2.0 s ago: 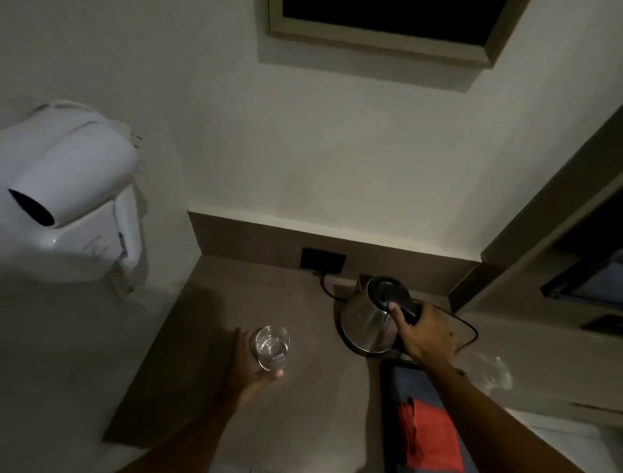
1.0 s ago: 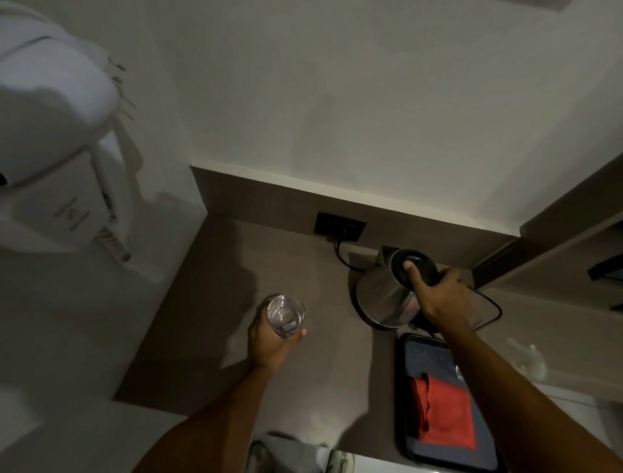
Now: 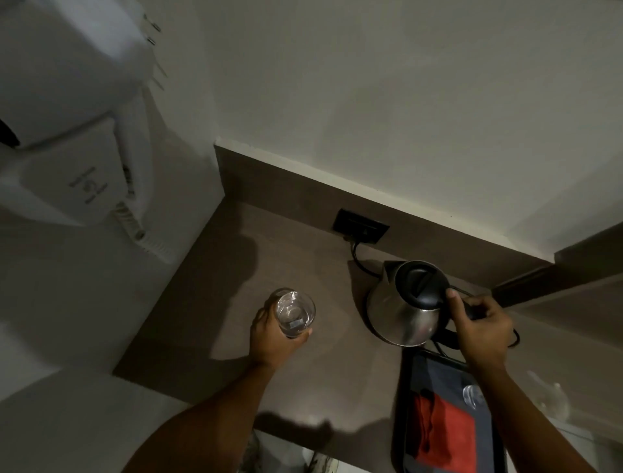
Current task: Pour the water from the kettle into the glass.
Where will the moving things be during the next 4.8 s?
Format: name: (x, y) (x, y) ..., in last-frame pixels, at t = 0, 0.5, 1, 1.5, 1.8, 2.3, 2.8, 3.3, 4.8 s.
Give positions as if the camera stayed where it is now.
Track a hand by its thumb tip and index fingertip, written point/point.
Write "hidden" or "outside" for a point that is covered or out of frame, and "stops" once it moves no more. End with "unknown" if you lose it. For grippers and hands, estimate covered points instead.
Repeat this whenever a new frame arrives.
steel electric kettle with black handle: (409, 304) (385, 313) (362, 311) (354, 320) (355, 321) (359, 320) (364, 319) (368, 317) (370, 311)
right hand: (451, 294)/(458, 308) (413, 275)/(422, 290) (366, 267)/(382, 282) (341, 273)/(364, 283) (337, 270)/(361, 281) (338, 268)/(363, 277) (336, 263)/(363, 275) (337, 259)/(363, 271) (332, 249)/(358, 257)

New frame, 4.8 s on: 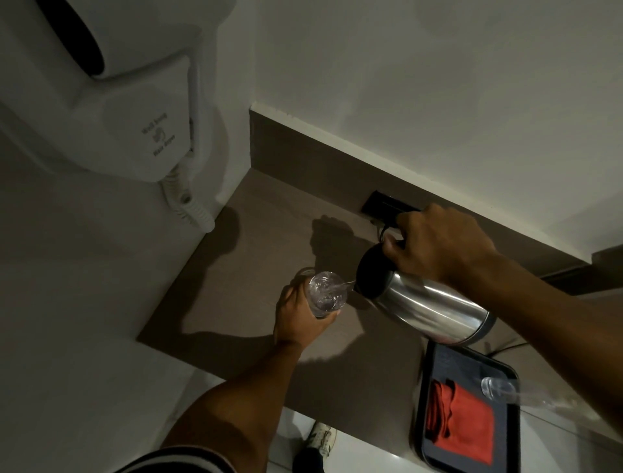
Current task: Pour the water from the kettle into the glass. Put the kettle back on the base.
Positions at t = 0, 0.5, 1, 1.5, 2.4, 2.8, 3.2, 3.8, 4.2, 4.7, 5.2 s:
steel electric kettle with black handle: (422, 297) (424, 297) (423, 293) (421, 279) (408, 287) (426, 276) (442, 279) (447, 295) stops
left hand: (339, 311)/(309, 275) (340, 310)/(311, 275) (340, 311)/(310, 275) (339, 312)/(310, 274) (342, 316)/(313, 277) (338, 317)/(322, 274) (335, 319)/(320, 282) (330, 319)/(317, 290) (334, 319)/(317, 289) (332, 319)/(319, 290) (331, 324)/(321, 290)
right hand: (386, 230)/(411, 240) (381, 228)/(407, 238) (379, 226)/(401, 230) (381, 212)/(402, 216) (454, 242)/(455, 263) (502, 262)/(491, 281) (513, 279)/(504, 294) (525, 295)/(518, 312) (527, 309)/(507, 306) (537, 313)/(510, 317) (534, 314)/(510, 317)

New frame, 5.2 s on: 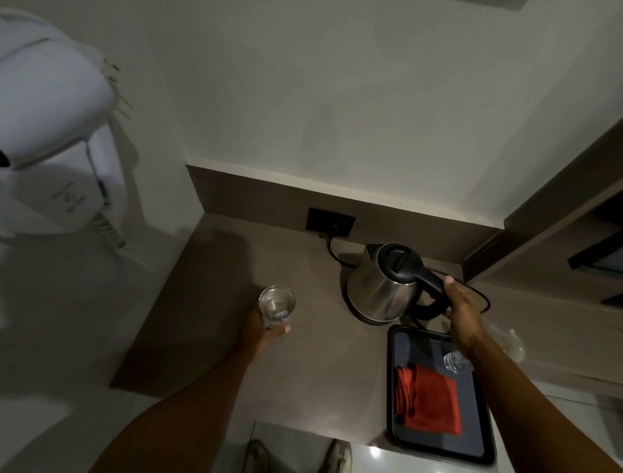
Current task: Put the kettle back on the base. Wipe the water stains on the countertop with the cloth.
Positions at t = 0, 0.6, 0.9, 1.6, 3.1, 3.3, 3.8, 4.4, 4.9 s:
clear drinking glass: (276, 306) (276, 306) (274, 306) (275, 305) (215, 277) (211, 271) (207, 256) stops
red cloth: (427, 399) (427, 399) (427, 399) (420, 397) (352, 356) (340, 354) (336, 349) (305, 278) (258, 312)
left hand: (287, 333)/(275, 304) (283, 335)/(274, 302) (283, 335)/(271, 300) (291, 331)/(278, 299) (231, 291)/(212, 266) (226, 285)/(206, 263) (223, 267)/(204, 250) (201, 336)/(184, 311) (200, 335)/(181, 308)
right hand: (448, 281)/(431, 288) (452, 283)/(435, 294) (438, 294)/(450, 288) (416, 393)/(444, 375) (349, 374)/(357, 344) (334, 364)/(346, 345) (322, 353)/(338, 332) (297, 276)/(313, 260) (252, 323)/(255, 298)

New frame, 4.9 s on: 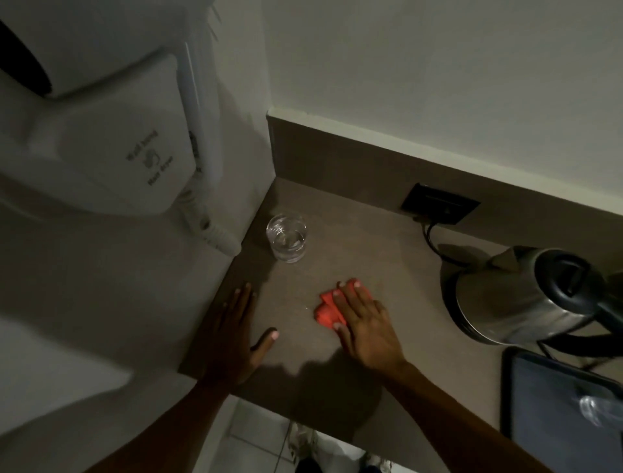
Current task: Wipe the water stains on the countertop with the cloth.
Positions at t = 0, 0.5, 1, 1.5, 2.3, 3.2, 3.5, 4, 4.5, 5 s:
red cloth: (338, 305) (336, 273) (342, 286) (324, 337) (307, 326) (378, 259) (341, 347) (392, 276) (322, 375) (324, 328)
left hand: (277, 329)/(254, 291) (274, 328)/(251, 292) (276, 331)/(251, 292) (276, 332)/(245, 292) (267, 325)/(246, 294) (262, 320)/(246, 293) (265, 321)/(249, 295) (268, 327)/(251, 295) (264, 326)/(252, 298) (261, 326)/(252, 301)
right hand: (336, 322)/(339, 290) (336, 281)/(340, 256) (344, 297)/(345, 270) (327, 357)/(317, 332) (310, 339)/(310, 315) (375, 265)/(387, 244) (339, 356)/(347, 332) (386, 282)/(397, 263) (315, 406)/(313, 366) (319, 349)/(325, 315)

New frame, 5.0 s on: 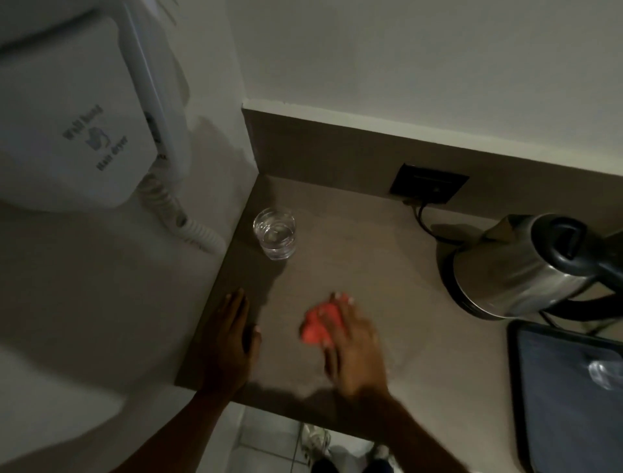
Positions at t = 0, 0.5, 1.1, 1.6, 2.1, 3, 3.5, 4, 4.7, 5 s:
red cloth: (323, 322) (380, 254) (294, 375) (354, 245) (266, 320) (298, 363) (333, 412) (398, 368) (451, 368) (578, 403)
left hand: (258, 328)/(246, 303) (258, 326)/(248, 302) (241, 320)/(237, 303) (246, 321)/(241, 303) (243, 317)/(236, 302) (249, 322)/(239, 300) (257, 317)/(240, 300) (263, 321)/(243, 301) (433, 382)/(441, 351) (555, 415)/(573, 384)
right hand: (321, 345)/(324, 309) (374, 261)/(386, 243) (297, 408)/(285, 374) (347, 259)/(358, 236) (262, 347)/(259, 312) (292, 390)/(294, 352) (340, 433)/(321, 411) (383, 397)/(391, 360) (443, 383)/(447, 348) (555, 413)/(578, 385)

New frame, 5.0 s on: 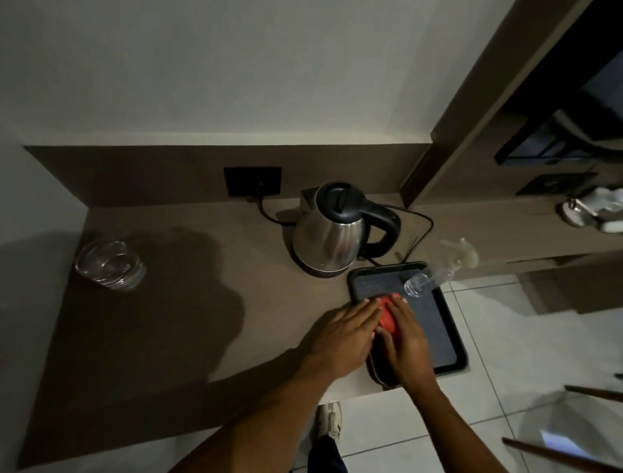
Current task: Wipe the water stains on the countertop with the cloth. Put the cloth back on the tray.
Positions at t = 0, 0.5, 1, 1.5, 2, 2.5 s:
clear drinking glass: (111, 265) (111, 265) (111, 265) (109, 262) (153, 278) (204, 298)
left hand: (373, 331)/(380, 303) (353, 322)/(351, 293) (114, 286)/(88, 288) (134, 268)/(92, 249) (174, 291)/(139, 270) (224, 316)/(198, 287)
right hand: (377, 329)/(387, 302) (392, 328)/(397, 317) (381, 327)/(394, 323) (377, 336)/(393, 322) (385, 336)/(396, 317) (385, 337)/(397, 321)

